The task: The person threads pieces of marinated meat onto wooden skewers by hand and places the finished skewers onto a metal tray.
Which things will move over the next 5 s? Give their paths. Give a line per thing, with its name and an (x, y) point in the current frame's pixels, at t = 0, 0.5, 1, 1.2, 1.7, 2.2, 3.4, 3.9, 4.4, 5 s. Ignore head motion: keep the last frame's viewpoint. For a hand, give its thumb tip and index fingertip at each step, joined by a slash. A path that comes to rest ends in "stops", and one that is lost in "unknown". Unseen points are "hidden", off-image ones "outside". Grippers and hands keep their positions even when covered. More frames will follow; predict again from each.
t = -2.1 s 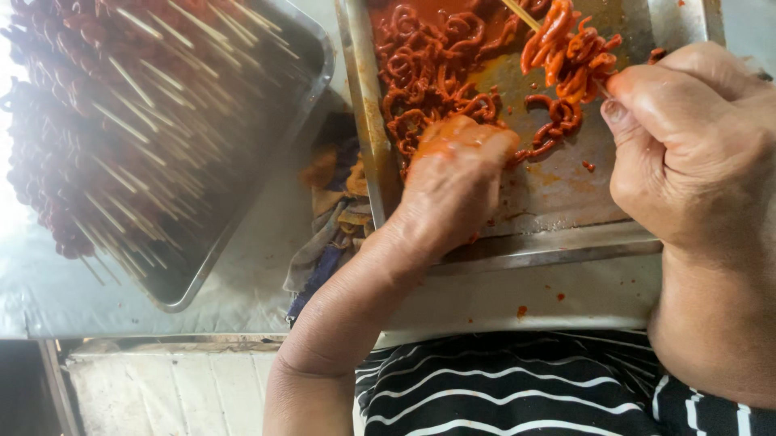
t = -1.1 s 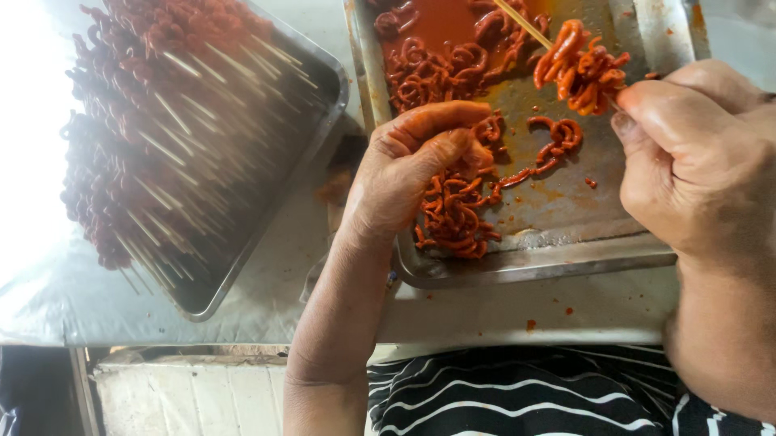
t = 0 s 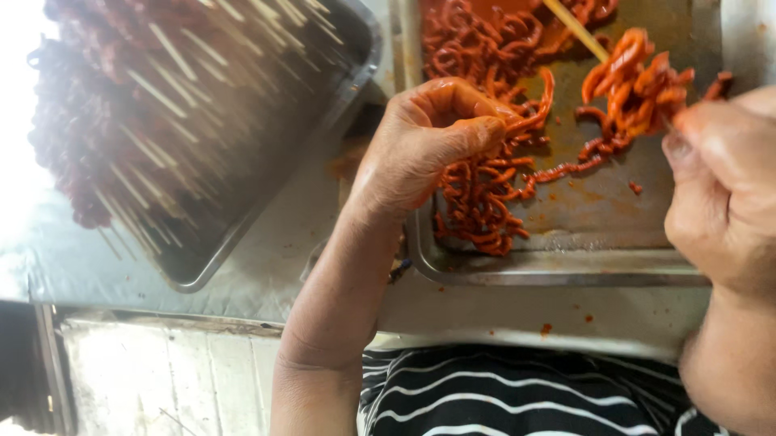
wooden skewer with marinated meat: (633, 87) (614, 101) (588, 123) (588, 124) (589, 123) (579, 123) (576, 118) (586, 123) stops
red marinated meat strand: (531, 114) (463, 57) (452, 52) (455, 44) (472, 50) (485, 53) (483, 52) (488, 69) (475, 71) (477, 73)
left hand: (496, 126)/(501, 114) (428, 77)/(440, 56) (419, 67)/(428, 46) (427, 72)/(438, 48) (435, 78)/(449, 57) (447, 75)/(463, 53) (431, 62)/(455, 35) (441, 74)/(465, 61) (442, 79)/(453, 42) (442, 70)/(441, 39)
right hand: (679, 147)/(676, 140) (664, 159)/(662, 149) (640, 164)/(637, 160) (643, 162)/(640, 158) (634, 161)/(632, 153) (626, 160)/(623, 150) (616, 151)/(621, 149) (637, 148)/(630, 145) (628, 154)/(632, 150) (648, 155)/(639, 149)

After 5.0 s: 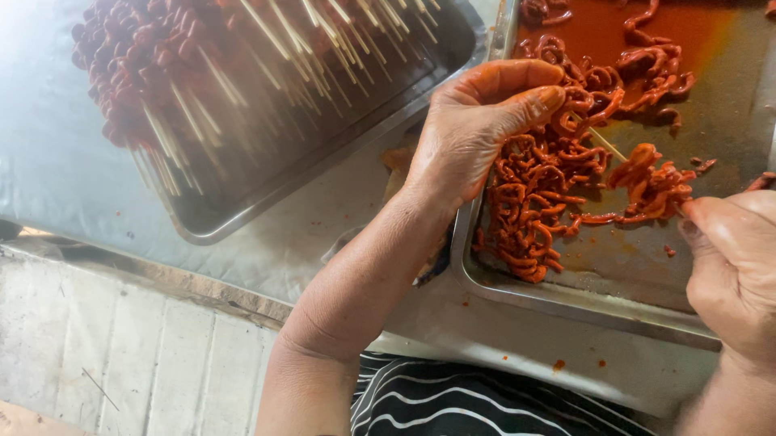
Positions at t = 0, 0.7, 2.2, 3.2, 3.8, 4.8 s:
wooden skewer with marinated meat: (649, 183) (659, 175) (650, 179) (642, 168) (631, 173) (637, 180)
red marinated meat strand: (578, 111) (603, 108) (586, 117) (591, 104) (616, 153) (628, 149)
left hand: (550, 99)/(553, 73) (578, 99)/(582, 75) (552, 84)/(556, 60) (565, 91)/(577, 70) (605, 139)/(613, 129) (608, 140)/(622, 131)
right hand: (691, 225)/(688, 218) (702, 227)/(700, 219) (689, 219)/(688, 220) (697, 217)/(679, 207) (687, 219)/(671, 206) (680, 226)/(676, 212)

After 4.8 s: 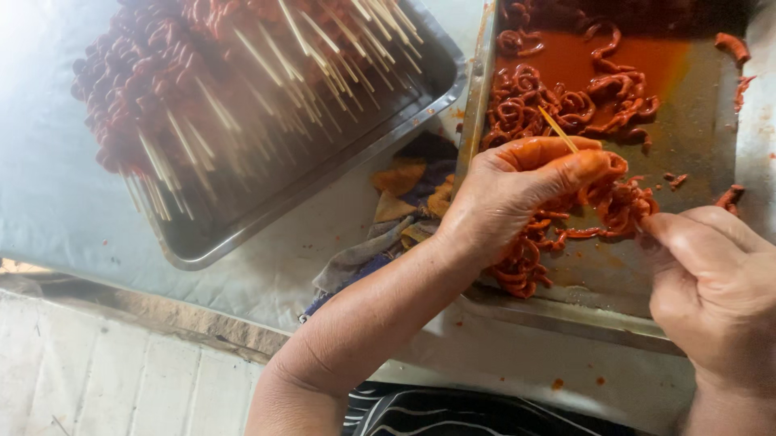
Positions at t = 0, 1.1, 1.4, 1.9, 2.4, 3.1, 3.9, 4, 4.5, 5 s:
wooden skewer with marinated meat: (614, 196) (618, 189) (619, 189) (610, 191) (620, 194) (675, 166) (669, 172) (671, 171) (657, 169) (658, 169)
red marinated meat strand: (603, 168) (598, 166) (599, 167) (597, 172) (603, 176) (658, 142) (651, 149) (653, 148) (638, 146) (637, 147)
left hand: (584, 161)/(596, 151) (565, 177)/(586, 172) (559, 155)/(576, 133) (579, 163)/(593, 158) (597, 173)/(594, 141) (516, 189)/(527, 196) (567, 211)/(576, 203) (551, 225)/(555, 220) (555, 213)/(557, 208) (541, 143)/(554, 132)
right hand: (656, 238)/(651, 225) (681, 238)/(660, 222) (664, 228)/(662, 229) (676, 239)/(654, 224) (686, 242)/(669, 221) (708, 239)/(706, 226) (710, 240)/(708, 229) (710, 241)/(708, 230) (706, 244)/(706, 234) (704, 244)/(703, 235)

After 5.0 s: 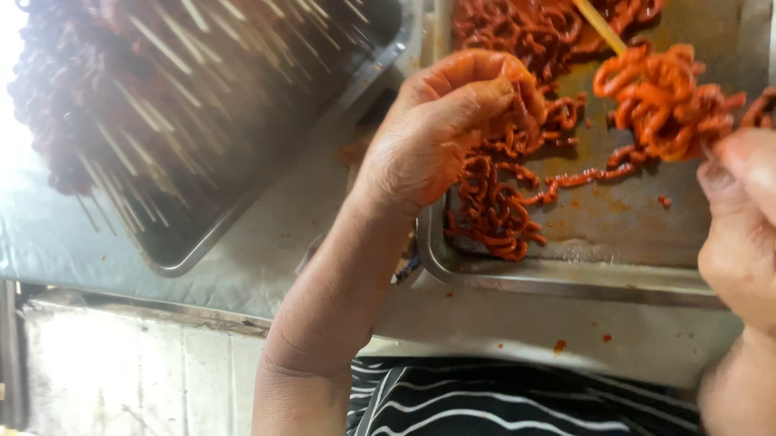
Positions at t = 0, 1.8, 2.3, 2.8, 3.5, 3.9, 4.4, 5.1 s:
wooden skewer with marinated meat: (661, 99) hidden hidden (675, 114) (651, 125) (613, 151) (606, 148) (610, 145)
red marinated meat strand: (634, 76) hidden hidden (650, 90) (624, 105) hidden hidden hidden
red marinated meat strand: hidden (533, 172) (548, 169) (564, 166) (537, 125) (505, 75) (507, 76) (517, 72)
left hand: (502, 90)/(519, 74) (522, 174)/(521, 156) (527, 198)/(529, 200) (567, 163)/(568, 158) (521, 104)/(533, 91) (484, 65)/(489, 40) stops

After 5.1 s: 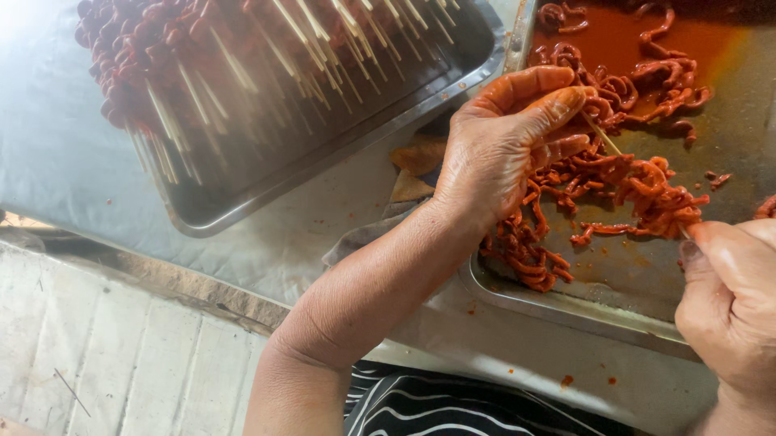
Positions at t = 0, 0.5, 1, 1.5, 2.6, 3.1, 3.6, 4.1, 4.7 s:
wooden skewer with marinated meat: (650, 194) (644, 192) (649, 184) (644, 187) (634, 188) (672, 168) (709, 163) (697, 172) (700, 167)
red marinated meat strand: (589, 111) (596, 120) (600, 114) (594, 117) (605, 135) (652, 137) (683, 129) (672, 138) (678, 127)
left hand: (566, 96)/(567, 75) (574, 107)/(575, 85) (561, 94)/(579, 78) (558, 96)/(578, 88) (582, 117)/(601, 117) (607, 146)/(604, 112) (531, 217)/(531, 227) (575, 191)/(601, 189) (555, 233)/(562, 231)
right hand: (697, 250)/(691, 243) (699, 251)/(682, 244) (690, 246)/(694, 240) (687, 243)/(687, 237) (670, 240)/(669, 229) (697, 250)/(689, 234) (714, 259)/(706, 246) (722, 260)/(713, 250) (738, 264)/(726, 257)

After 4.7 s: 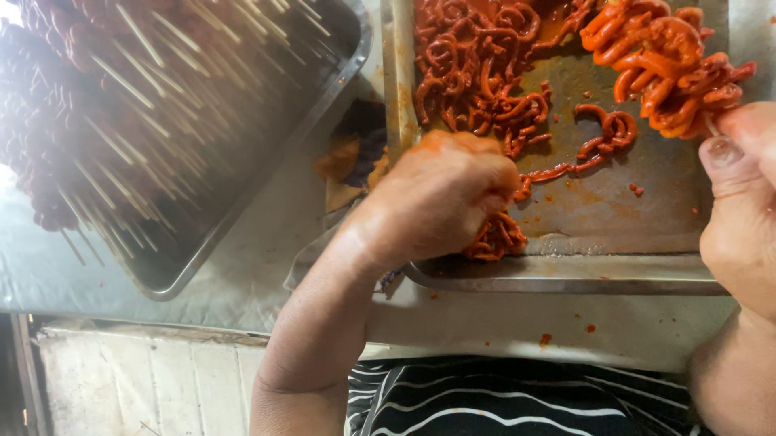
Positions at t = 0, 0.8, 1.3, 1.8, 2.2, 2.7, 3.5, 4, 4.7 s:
wooden skewer with marinated meat: (661, 67) (665, 95) (659, 96) (653, 96) (646, 94) (647, 98) (647, 104) (601, 127) (621, 109)
red marinated meat strand: (623, 27) (631, 59) (625, 60) (620, 61) (615, 62) (617, 67) (616, 71) (569, 104) (590, 81)
small red marinated meat piece: hidden hidden hidden (486, 125) (495, 116) (495, 99) (472, 86) (460, 78) hidden
left hand: (497, 200)/(504, 196) (472, 159)/(488, 149) (497, 157)/(499, 138) (469, 123)/(484, 110) (471, 111)/(495, 107) (464, 126)/(491, 83) (472, 171)/(474, 166) (436, 81)/(461, 69) (470, 194)/(478, 197)

